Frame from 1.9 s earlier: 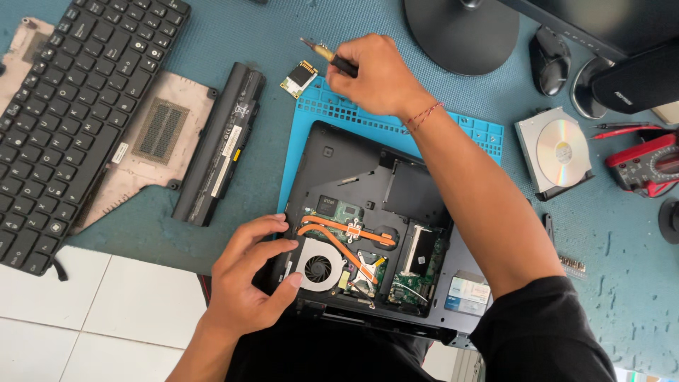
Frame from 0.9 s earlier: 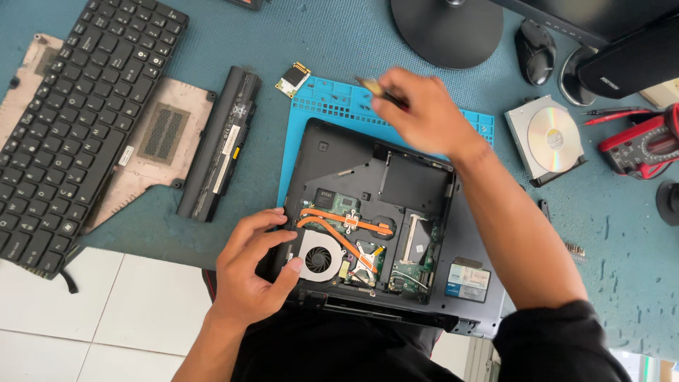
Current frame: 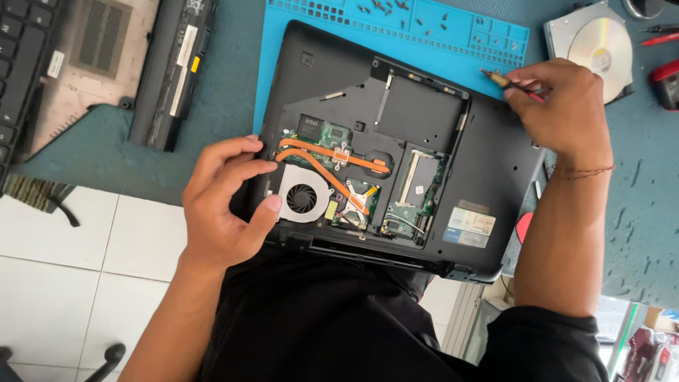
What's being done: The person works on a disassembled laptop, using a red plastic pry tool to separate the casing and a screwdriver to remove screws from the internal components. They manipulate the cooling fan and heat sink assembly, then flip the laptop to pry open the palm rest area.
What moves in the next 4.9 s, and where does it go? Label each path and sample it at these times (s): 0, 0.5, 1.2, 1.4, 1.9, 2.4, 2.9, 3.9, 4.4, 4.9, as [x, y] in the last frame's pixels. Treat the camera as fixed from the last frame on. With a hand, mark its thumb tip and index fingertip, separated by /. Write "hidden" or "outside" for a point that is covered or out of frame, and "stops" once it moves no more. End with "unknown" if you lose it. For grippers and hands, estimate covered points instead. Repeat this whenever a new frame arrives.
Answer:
black laptop: [393, 155] [402, 163] [397, 167] [400, 165] [400, 166] [398, 170] [402, 169] [397, 169] stops
left hand: [273, 192]/[269, 165] [281, 177]/[277, 154] [262, 210]/[244, 186] [262, 209]/[244, 189] [275, 140]/[253, 152] [310, 109]/[262, 113] [328, 112]/[258, 105] [303, 227]/[246, 181] [290, 228]/[244, 213] [278, 232]/[241, 211]
right hand: [512, 92]/[509, 77] [527, 149]/[541, 130] [470, 217]/[521, 204] [473, 216]/[532, 204] [473, 214]/[528, 203] [462, 226]/[528, 206] [463, 228]/[527, 207] [478, 249]/[513, 234] [470, 262]/[507, 248] [481, 244]/[506, 250]

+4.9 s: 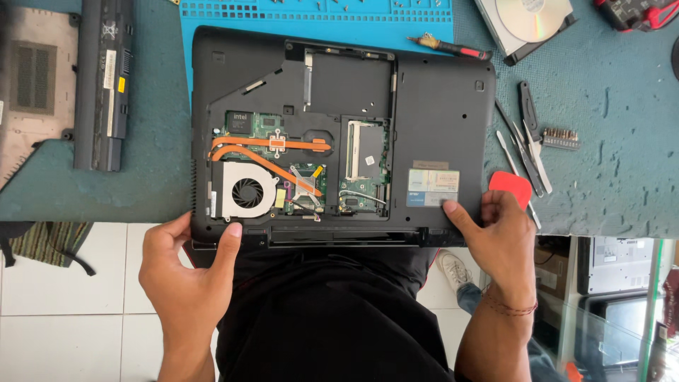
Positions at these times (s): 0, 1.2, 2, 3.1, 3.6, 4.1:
black laptop: [339, 144] [320, 152] [324, 158] [330, 155] [331, 154] [337, 152]
left hand: [233, 229]/[194, 216] [189, 240]/[188, 217] [252, 251]/[198, 215] [227, 201]/[197, 186] [225, 204]/[183, 207] [223, 200]/[191, 183]
right hand: [448, 204]/[479, 206] [439, 190]/[477, 194] [186, 174]/[203, 151] [157, 162]/[201, 149] [137, 160]/[198, 157] [155, 149]/[197, 134]

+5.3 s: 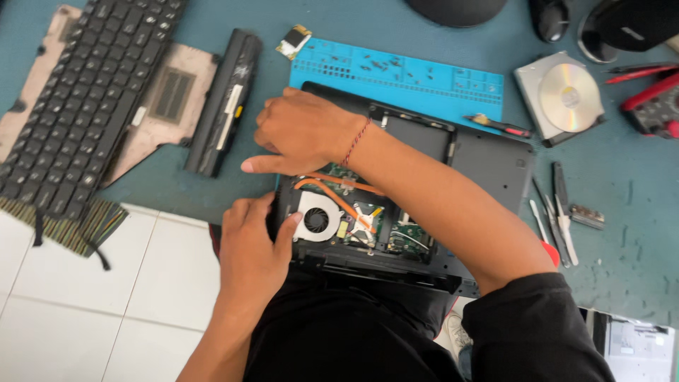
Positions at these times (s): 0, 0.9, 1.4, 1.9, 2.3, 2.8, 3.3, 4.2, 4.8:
black laptop: [399, 194] [391, 199] [393, 205] [397, 252] [408, 320] hidden [558, 287] [413, 227] [417, 230]
left hand: [298, 216]/[272, 199] [317, 215]/[270, 189] [309, 224]/[265, 195] [296, 282]/[246, 250] [238, 352]/[217, 295] outside [291, 346]/[198, 233] [283, 232]/[274, 213] [263, 218]/[276, 204]
right hand: [243, 167]/[286, 151] [499, 289]/[505, 281] [499, 296]/[500, 295] [513, 338]/[506, 321] outside unknown

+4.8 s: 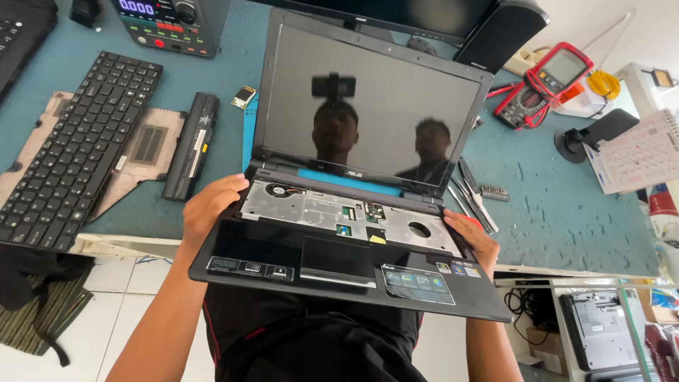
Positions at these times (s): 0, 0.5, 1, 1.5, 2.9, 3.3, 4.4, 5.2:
black laptop: [355, 207] [346, 216] [348, 217] [345, 216] [346, 190] [347, 189] [307, 186] [332, 190]
left hand: [231, 204]/[241, 200] [241, 208]/[239, 218] [226, 232]/[232, 208] [206, 216]/[233, 209] [248, 194]/[244, 175] [251, 197]/[247, 189] [210, 286]/[218, 251] [230, 288]/[223, 247]
right hand: [442, 236]/[442, 222] [449, 226]/[453, 216] [443, 232]/[445, 224] [443, 234]/[446, 224] [443, 208]/[446, 201] [441, 209]/[445, 202] [243, 179]/[246, 174] [227, 196]/[239, 190]

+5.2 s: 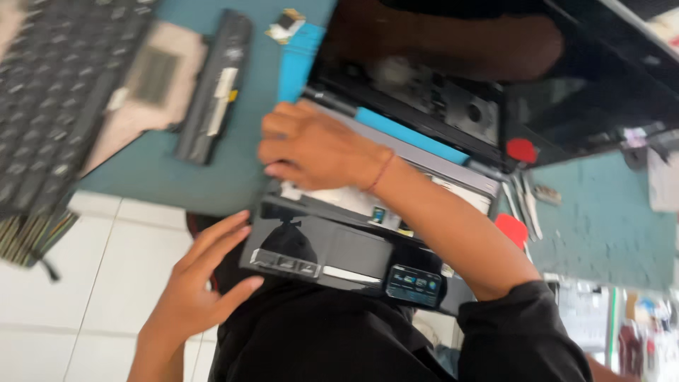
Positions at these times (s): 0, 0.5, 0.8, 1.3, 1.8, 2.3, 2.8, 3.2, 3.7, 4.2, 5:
black laptop: [393, 180] [415, 179] [407, 176] [402, 174] [390, 174] [385, 179] [392, 173] [392, 167] [393, 159] [399, 154] [378, 144]
red plastic pry tool: [510, 229] [510, 229] [510, 229] [520, 227] [358, 239] [356, 272] [521, 246] [513, 235] [516, 213] [518, 219] [342, 200]
left hand: [256, 278]/[250, 229] [408, 321]/[420, 295] [437, 315]/[459, 299] [453, 299]/[456, 300] [315, 290]/[310, 273] [320, 286]/[309, 273] [324, 291]/[291, 204] [330, 285]/[293, 207] [340, 279]/[307, 213] [334, 273]/[305, 204] [325, 275]/[290, 214]
right hand: [263, 172]/[277, 163] [478, 271]/[471, 256] [521, 247]/[537, 225] [528, 226]/[519, 219] [377, 254]/[357, 245] [337, 289]/[339, 270] [504, 238]/[506, 219] [490, 228]/[505, 242] [495, 206]/[506, 222] [491, 195]/[508, 219] [332, 205]/[330, 198]

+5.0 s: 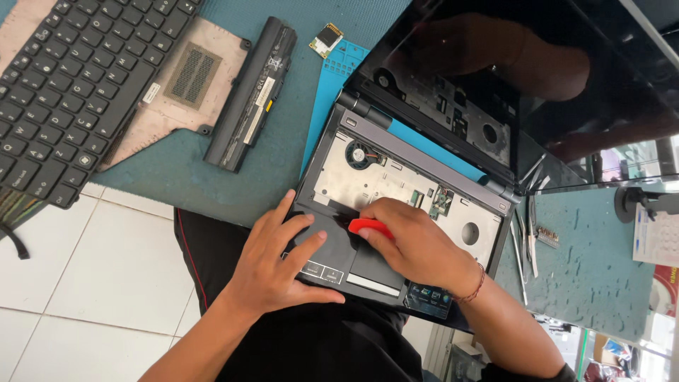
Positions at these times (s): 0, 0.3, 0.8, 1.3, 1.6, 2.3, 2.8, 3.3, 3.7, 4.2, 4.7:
black laptop: [419, 180] [414, 177] [416, 176] [416, 179] [415, 177] [390, 180] [389, 193] [391, 198] [391, 197] [396, 197] [396, 194]
red plastic pry tool: [369, 227] [359, 226] [314, 120] [310, 117] [310, 116] [278, 163] [266, 224] [264, 226] stops
left hand: [348, 302]/[323, 237] [342, 300]/[325, 240] [321, 169]/[314, 141] [322, 164]/[308, 159] [316, 161]/[306, 173] [281, 281]/[276, 232] [271, 273]/[266, 236] [274, 277]/[269, 240] [272, 278]/[269, 242] [265, 273]/[269, 243] [270, 277]/[269, 246]
right hand: [363, 233]/[360, 224] [357, 233]/[352, 226] [337, 110]/[321, 117] [328, 104]/[322, 117] [329, 101]/[317, 116] [286, 166]/[278, 169] [274, 236]/[262, 239] [272, 239]/[263, 236] [263, 241]/[255, 235] [266, 227]/[249, 239] [262, 224]/[245, 237]

